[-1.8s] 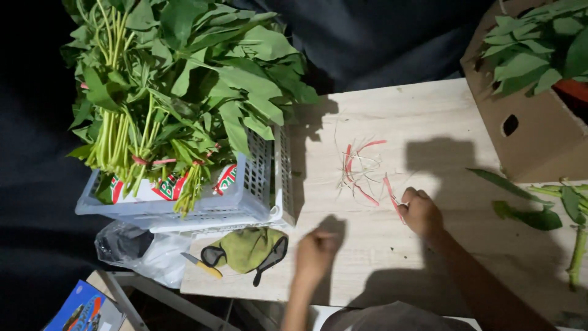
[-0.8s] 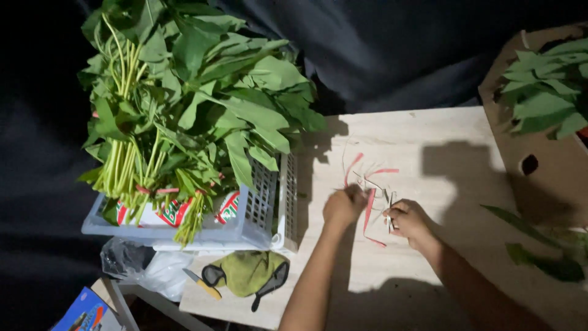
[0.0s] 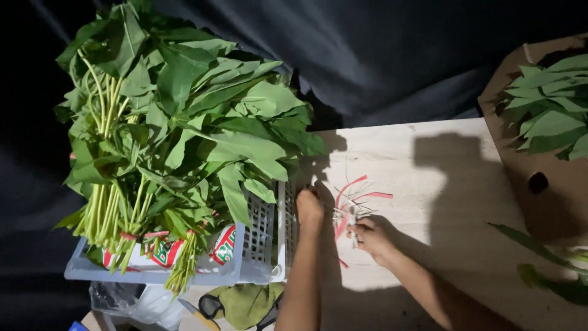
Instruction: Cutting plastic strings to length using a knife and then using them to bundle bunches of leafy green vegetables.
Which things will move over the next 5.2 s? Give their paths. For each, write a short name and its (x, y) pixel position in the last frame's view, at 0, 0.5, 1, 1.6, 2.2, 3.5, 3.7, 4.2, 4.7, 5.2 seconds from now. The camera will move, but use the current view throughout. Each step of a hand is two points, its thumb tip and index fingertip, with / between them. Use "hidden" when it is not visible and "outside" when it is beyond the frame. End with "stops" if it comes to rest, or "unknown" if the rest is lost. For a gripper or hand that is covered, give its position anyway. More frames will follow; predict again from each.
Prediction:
red plastic string: (342, 191) (351, 182) (344, 176) (336, 182) (333, 167) (471, 258) (476, 261) (473, 249) (476, 244) (469, 240)
tangle of red and white string scraps: (354, 204) (354, 203) (349, 217) stops
left hand: (316, 198)/(311, 197) (339, 192)/(337, 191) (329, 153)/(331, 149) (316, 195)/(308, 187) (327, 177)/(328, 167) (469, 235)/(470, 223) (476, 250)/(475, 238) (476, 264)/(470, 251) (474, 258)/(466, 242) (470, 249)/(465, 240)
right hand: (351, 225)/(349, 226) (373, 231)/(369, 228) (385, 195)/(378, 189) (414, 228)/(409, 220) (436, 250)/(445, 264) (492, 231)/(484, 216) (484, 231)/(479, 229) (502, 234)/(486, 222) (485, 256)/(476, 251) (479, 252)/(471, 246)

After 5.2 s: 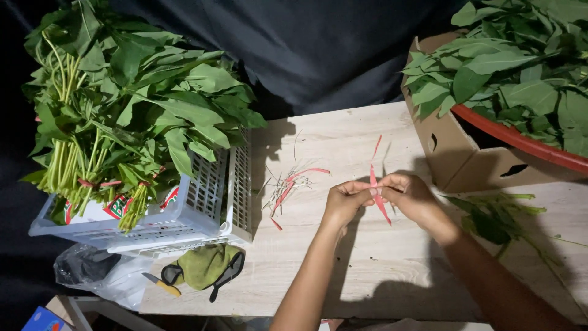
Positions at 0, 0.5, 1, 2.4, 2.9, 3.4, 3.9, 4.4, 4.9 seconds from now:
red plastic string: (374, 184) (370, 184) (344, 187) (354, 203) (346, 203) (288, 178) hidden hidden hidden
tangle of red and white string scraps: (288, 184) (288, 184) (288, 184) (288, 184) (288, 184) (273, 182) (271, 186) (285, 187) (285, 187)
left hand: (376, 192)/(374, 187) (370, 193)/(373, 193) (321, 179)/(320, 175) (337, 202)/(337, 202) (310, 204)/(310, 203) (283, 196)/(275, 194) (296, 198)/(279, 184) (388, 209)/(373, 188) outside
right hand: (378, 190)/(374, 187) (378, 188)/(374, 187) (403, 188)/(401, 198) (371, 208)/(370, 208) (377, 203)/(378, 206) (378, 205)/(377, 208) (396, 206)/(398, 198) (457, 209)/(456, 208) outside/(587, 178)

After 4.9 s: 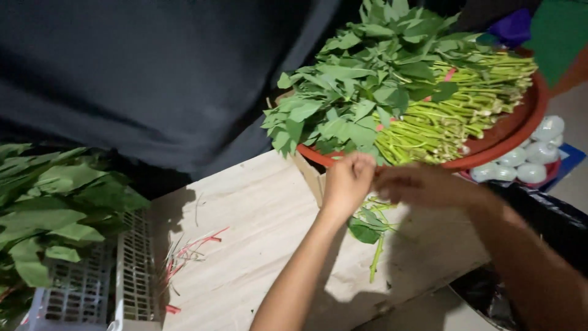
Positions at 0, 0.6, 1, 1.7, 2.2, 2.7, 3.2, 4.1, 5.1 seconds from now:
large tied bunch of leafy greens: (354, 120) (352, 115) (350, 115) (314, 93) (316, 46) (273, 115) (249, 197) (291, 204) (285, 221)
left hand: (373, 164)/(374, 165) (403, 121)/(356, 131) (391, 123)/(374, 125) (328, 72)/(336, 65) (297, 88)/(285, 84) (267, 187)/(254, 181) (262, 241)/(248, 234) (262, 251)/(241, 229) (262, 248)/(266, 244)
right hand: (388, 195)/(370, 176) (406, 126)/(421, 109) (414, 112)/(417, 115) (421, 97)/(423, 104) (388, 105)/(399, 117) (322, 118)/(307, 127) (266, 218)/(274, 192) (282, 225)/(276, 232) (288, 254)/(284, 252)

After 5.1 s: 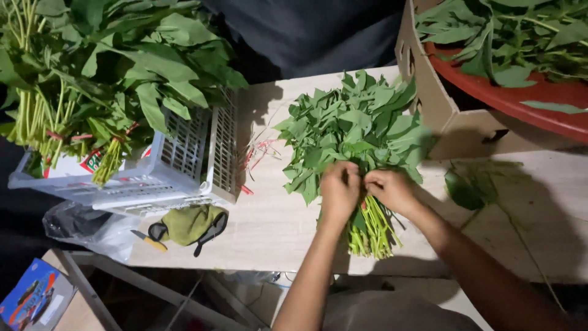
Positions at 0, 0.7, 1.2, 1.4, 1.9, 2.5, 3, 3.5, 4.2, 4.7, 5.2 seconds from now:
left hand: (352, 171)/(356, 168) (351, 189)/(354, 185) (351, 189)/(355, 186) (352, 190)/(355, 187) (353, 190)/(355, 186) (358, 194)/(360, 190) (356, 196)/(357, 190) (359, 194)/(361, 192) (367, 194)/(365, 190) (357, 189)/(358, 187) (358, 188)/(359, 187)
right hand: (367, 186)/(363, 182) (361, 190)/(361, 189) (361, 193)/(365, 193) (364, 199)/(371, 197) (367, 187)/(363, 184) (362, 196)/(364, 195) (363, 195)/(367, 196) (366, 187)/(366, 185) (374, 188)/(370, 188) (366, 197)/(368, 198) (360, 192)/(369, 197)

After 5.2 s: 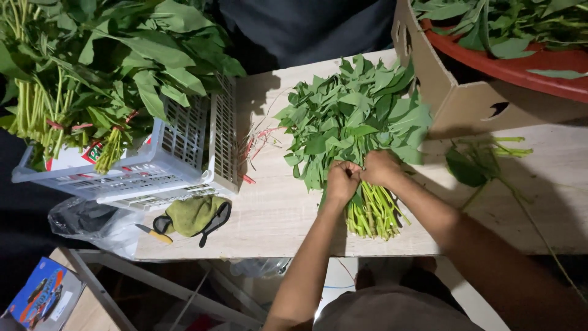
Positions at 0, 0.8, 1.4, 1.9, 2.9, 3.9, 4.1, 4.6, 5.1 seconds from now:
left hand: (359, 173)/(361, 173) (369, 178)/(367, 177) (375, 183)/(359, 180) (361, 175)/(358, 177) (362, 175)/(362, 176) (375, 177)/(363, 177) (375, 179)/(364, 181) (367, 183)/(360, 180) (367, 181)/(361, 180)
right hand: (362, 178)/(371, 182) (371, 173)/(374, 174) (370, 174)/(371, 174) (370, 172)/(371, 173) (369, 178)/(371, 177) (376, 176)/(373, 175) (377, 178)/(374, 177) (365, 177)/(370, 177) (370, 173)/(373, 172)

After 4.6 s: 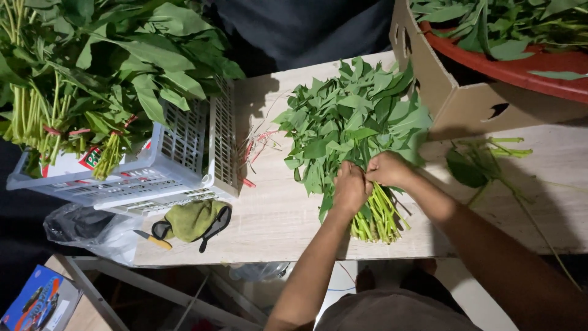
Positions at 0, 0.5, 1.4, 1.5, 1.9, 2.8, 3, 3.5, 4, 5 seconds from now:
left hand: (368, 184)/(361, 181) (367, 182)/(362, 181) (360, 178)/(359, 178) (357, 177)/(357, 178) (364, 180)/(363, 178) (364, 181)/(363, 180) (364, 180)/(363, 181) (373, 181)/(366, 183) (376, 183)/(363, 180) (364, 184)/(358, 183)

